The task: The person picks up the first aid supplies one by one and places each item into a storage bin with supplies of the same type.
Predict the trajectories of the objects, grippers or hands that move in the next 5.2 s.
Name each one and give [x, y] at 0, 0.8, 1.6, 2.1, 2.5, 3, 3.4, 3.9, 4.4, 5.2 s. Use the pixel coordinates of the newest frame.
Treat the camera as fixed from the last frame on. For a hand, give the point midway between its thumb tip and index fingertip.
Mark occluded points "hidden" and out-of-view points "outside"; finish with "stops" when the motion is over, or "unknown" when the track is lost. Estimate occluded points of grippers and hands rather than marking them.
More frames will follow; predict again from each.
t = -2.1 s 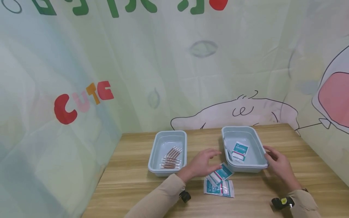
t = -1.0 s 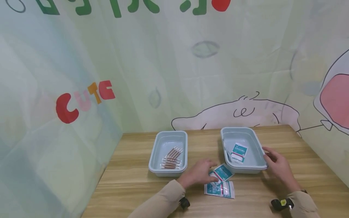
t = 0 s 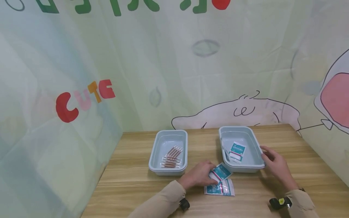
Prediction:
small teal and white wipe packet: [220, 173] [220, 174] [220, 175] [220, 174] [220, 173] [218, 171] [218, 169] [218, 168] stops

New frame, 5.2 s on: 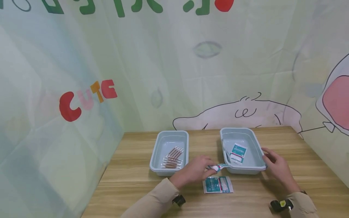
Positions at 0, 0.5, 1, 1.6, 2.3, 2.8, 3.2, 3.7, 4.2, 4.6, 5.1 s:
small teal and white wipe packet: [219, 167] [223, 160] [226, 156] [227, 154] [230, 152] [232, 152] [234, 153] [242, 154] stops
left hand: [210, 169] [214, 164] [215, 160] [216, 157] [218, 153] [221, 152] [223, 153] [224, 154] [223, 155] [221, 157] [218, 162]

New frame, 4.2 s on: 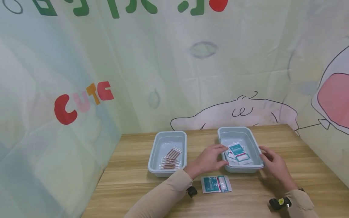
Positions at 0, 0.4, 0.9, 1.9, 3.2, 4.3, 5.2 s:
left hand: [221, 154] [219, 156] [216, 162] [213, 172] [211, 178] [207, 184] [207, 183]

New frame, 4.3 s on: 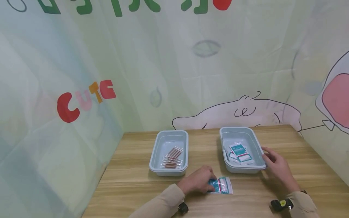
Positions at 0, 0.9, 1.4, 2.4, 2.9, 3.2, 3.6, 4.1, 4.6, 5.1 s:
large glossy teal and white packet: [219, 185] [218, 185] [220, 181] [225, 175] [227, 174] [230, 170] [232, 164] [249, 170] [272, 208] [272, 208]
left hand: [209, 184] [208, 183] [209, 179] [214, 173] [217, 172] [218, 168] [220, 163] [226, 151] [226, 156] [229, 161]

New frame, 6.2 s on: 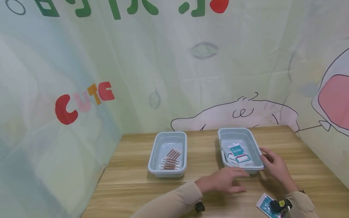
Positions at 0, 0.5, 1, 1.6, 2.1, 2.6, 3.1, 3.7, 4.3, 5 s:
large glossy teal and white packet: [270, 208] [270, 208] [270, 208] [270, 208] [270, 208] [271, 208] [258, 204] [242, 198] [239, 198] [239, 201]
left hand: [240, 182] [245, 189] [247, 200] [243, 205] [245, 207] [246, 208] [236, 203] [227, 195] [223, 196] [220, 195]

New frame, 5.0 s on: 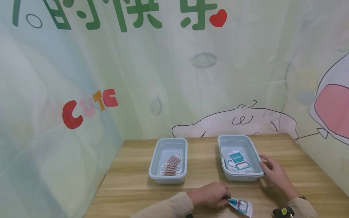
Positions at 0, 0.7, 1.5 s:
large glossy teal and white packet: [239, 206] [243, 182] [239, 157]
left hand: [220, 201] [226, 179] [224, 159]

